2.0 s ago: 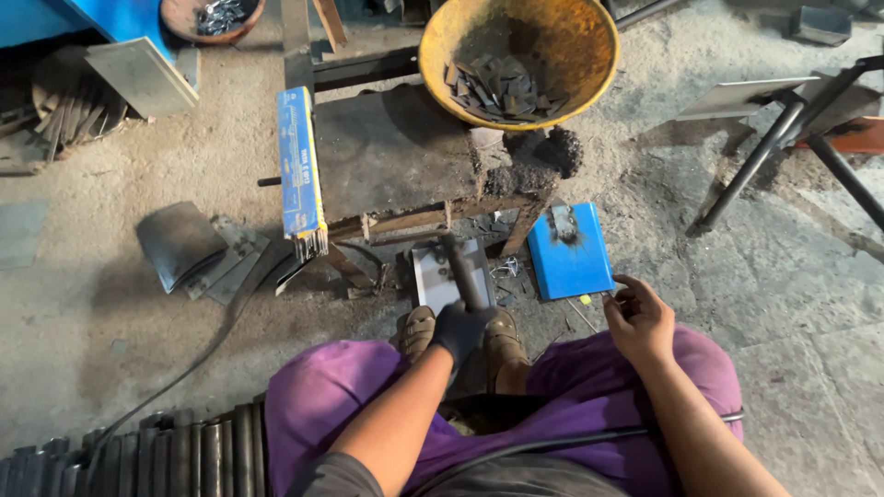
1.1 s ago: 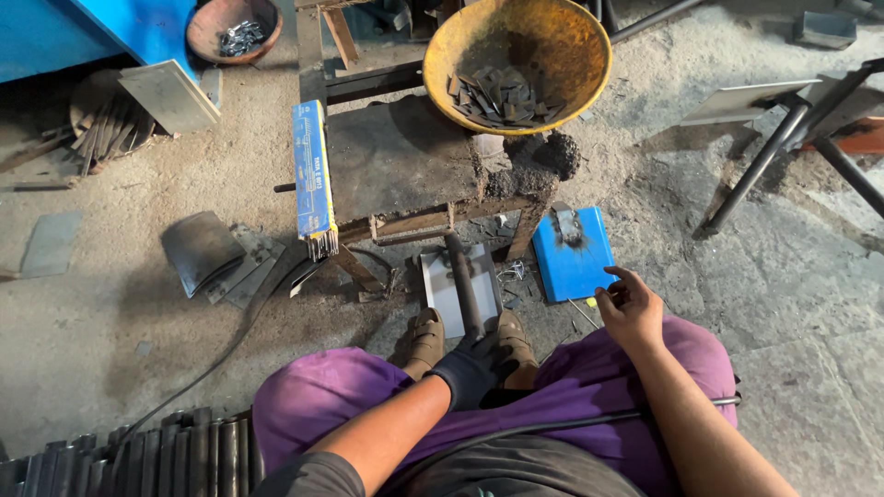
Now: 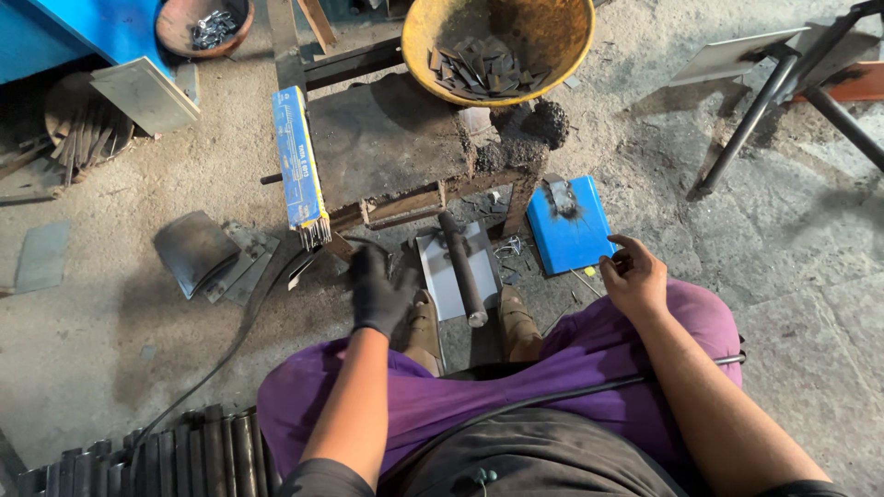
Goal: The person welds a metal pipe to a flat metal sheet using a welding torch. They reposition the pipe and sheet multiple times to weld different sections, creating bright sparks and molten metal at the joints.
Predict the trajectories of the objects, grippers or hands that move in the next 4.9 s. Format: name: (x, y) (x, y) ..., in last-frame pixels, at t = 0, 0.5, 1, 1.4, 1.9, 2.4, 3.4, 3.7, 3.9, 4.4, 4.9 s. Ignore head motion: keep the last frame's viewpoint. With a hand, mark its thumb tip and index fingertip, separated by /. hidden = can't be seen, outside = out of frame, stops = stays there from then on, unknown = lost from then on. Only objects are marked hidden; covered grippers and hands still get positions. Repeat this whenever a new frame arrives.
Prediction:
left hand: (414, 271)/(370, 239) (418, 295)/(382, 262) (407, 284)/(369, 254) (455, 334)/(460, 281) (484, 318)/(491, 301) (480, 285)/(487, 267) (520, 371)/(535, 325) (432, 261)/(420, 241) (419, 274)/(404, 251) (476, 279)/(481, 270) (437, 190)/(413, 176)
right hand: (604, 260)/(610, 239) (607, 260)/(614, 240) (614, 275)/(623, 252) (609, 261)/(617, 240) (605, 256)/(613, 234) (606, 261)/(611, 241) (605, 254)/(614, 230) (605, 257)/(612, 234) (605, 252)/(613, 230) stops

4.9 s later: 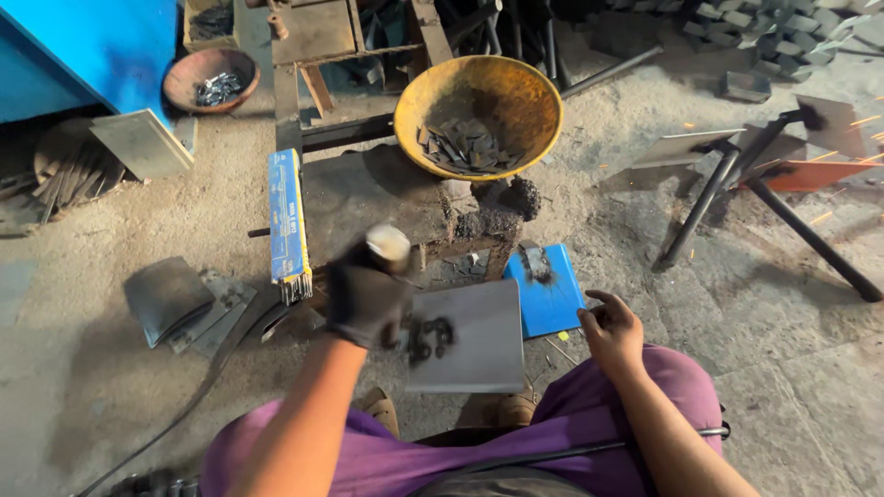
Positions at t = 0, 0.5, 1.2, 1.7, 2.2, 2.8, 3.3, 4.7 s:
metal pipe joined to a flat grey sheet (dustpan): (442, 324) (441, 375) (372, 265) (383, 252) (383, 240) (388, 253) (383, 247) (383, 247)
left hand: (422, 253)/(400, 240) (374, 184)/(355, 132) (399, 222)/(404, 165) (323, 259)/(312, 253) (385, 223)/(375, 165) (346, 215)/(316, 171) (260, 257)/(242, 235) (376, 267)/(372, 270)
right hand: (582, 313)/(588, 295) (595, 311)/(601, 295) (589, 311)/(595, 294) (590, 274)/(588, 261) (434, 300)/(433, 254) (431, 280)/(449, 240) (488, 238)/(493, 222) (459, 156)/(477, 135)

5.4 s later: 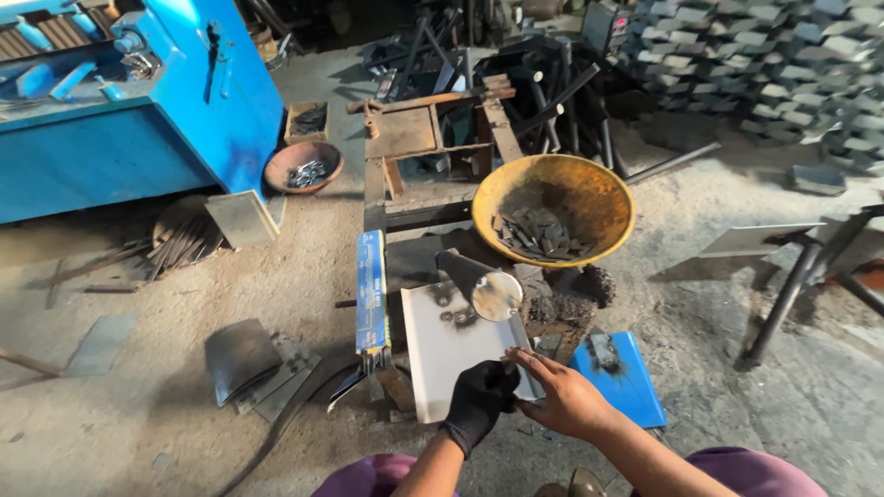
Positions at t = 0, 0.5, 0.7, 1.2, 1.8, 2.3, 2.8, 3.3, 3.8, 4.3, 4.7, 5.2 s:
small flat metal tab: (510, 360) (473, 362) (473, 364) (452, 354) hidden hidden hidden hidden hidden hidden hidden hidden
black welding torch with electrode and cable: hidden hidden hidden (874, 340) (619, 317) (600, 310) (594, 313) (579, 319) (562, 322) (571, 319) (556, 322) (556, 322)
left hand: (512, 374)/(514, 379) (478, 372)/(479, 368) (478, 382)/(479, 379) (457, 368)/(455, 368) (458, 303)/(448, 305) (446, 281)/(444, 287) (443, 274)/(445, 282) (444, 275)/(444, 279) (450, 252)/(463, 270) (436, 266)/(453, 269) (448, 233)/(454, 249) (444, 287)/(432, 283)
right hand: (522, 408)/(513, 351) outside outside outside/(872, 330) (610, 309)/(616, 310) (591, 302)/(592, 308) (575, 311)/(591, 310) (547, 335)/(573, 320) (531, 342)/(559, 320) (547, 329)/(563, 319) (530, 339)/(555, 318) (533, 342)/(558, 322)

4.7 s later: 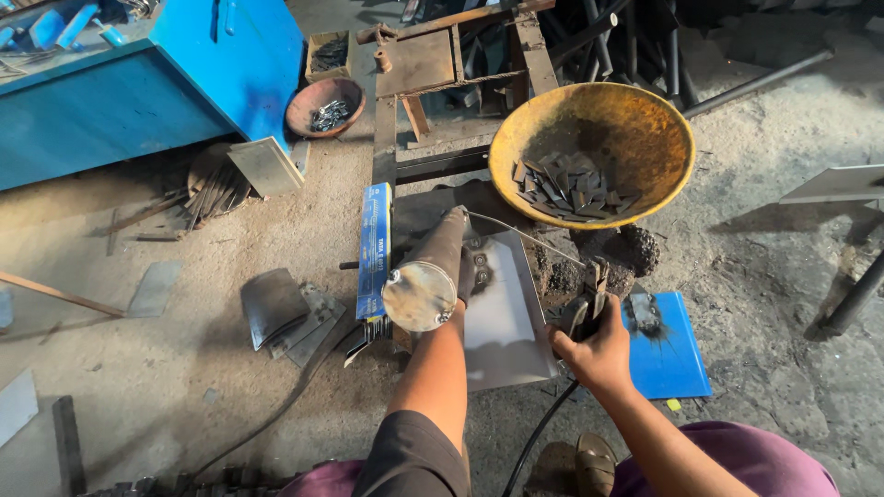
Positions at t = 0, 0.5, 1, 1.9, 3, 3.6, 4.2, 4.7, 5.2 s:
black welding torch with electrode and cable: (586, 309) (585, 308) (603, 311) (608, 329) (595, 336) (595, 336) (603, 333) (632, 313) (632, 313)
left hand: (450, 209)/(463, 224) (467, 249)/(454, 243) (463, 247)/(457, 242) (467, 248)/(462, 248) (468, 251)/(468, 252) (464, 255)/(452, 246) (468, 245)/(463, 242) (466, 246)/(449, 244) (455, 210)/(470, 222)
right hand: (552, 329)/(585, 303) (556, 332)/(589, 308) (566, 328)/(595, 312) (594, 321)/(607, 318) (586, 323)/(582, 325) (587, 324)/(584, 325) (592, 320)/(593, 324) (615, 304)/(620, 305) (616, 308)/(629, 307)

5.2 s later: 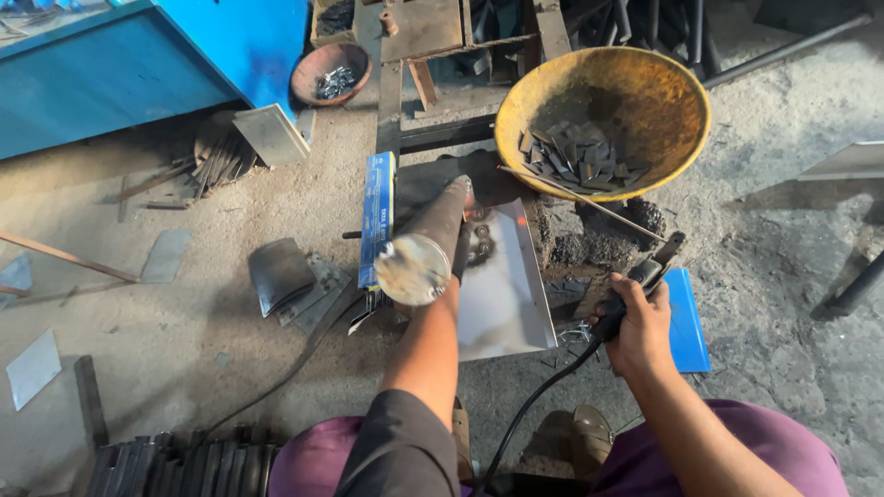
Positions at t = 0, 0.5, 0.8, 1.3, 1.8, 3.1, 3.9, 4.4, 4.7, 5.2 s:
metal pipe joined to a flat grey sheet (dustpan): (467, 265) (465, 259) (459, 258) (455, 255) (453, 256) (453, 253) (457, 253) stops
black welding torch with electrode and cable: (637, 286) (628, 258) (598, 260) (598, 257) (586, 263) (567, 277) (593, 268) stops
left hand: (453, 178)/(471, 191) (431, 196)/(443, 187) (464, 205)/(462, 188) (465, 215)/(458, 185) (462, 219)/(451, 188) (462, 216)/(451, 201) (466, 212)/(459, 191) (466, 213)/(454, 189) (464, 213)/(454, 195) (466, 214)/(458, 196)
right hand: (620, 280)/(634, 280) (590, 284)/(639, 234) (565, 283)/(611, 227) (569, 275)/(610, 231) (559, 290)/(599, 240) (544, 305)/(583, 249) (563, 289)/(602, 247) (565, 285)/(595, 249) stops

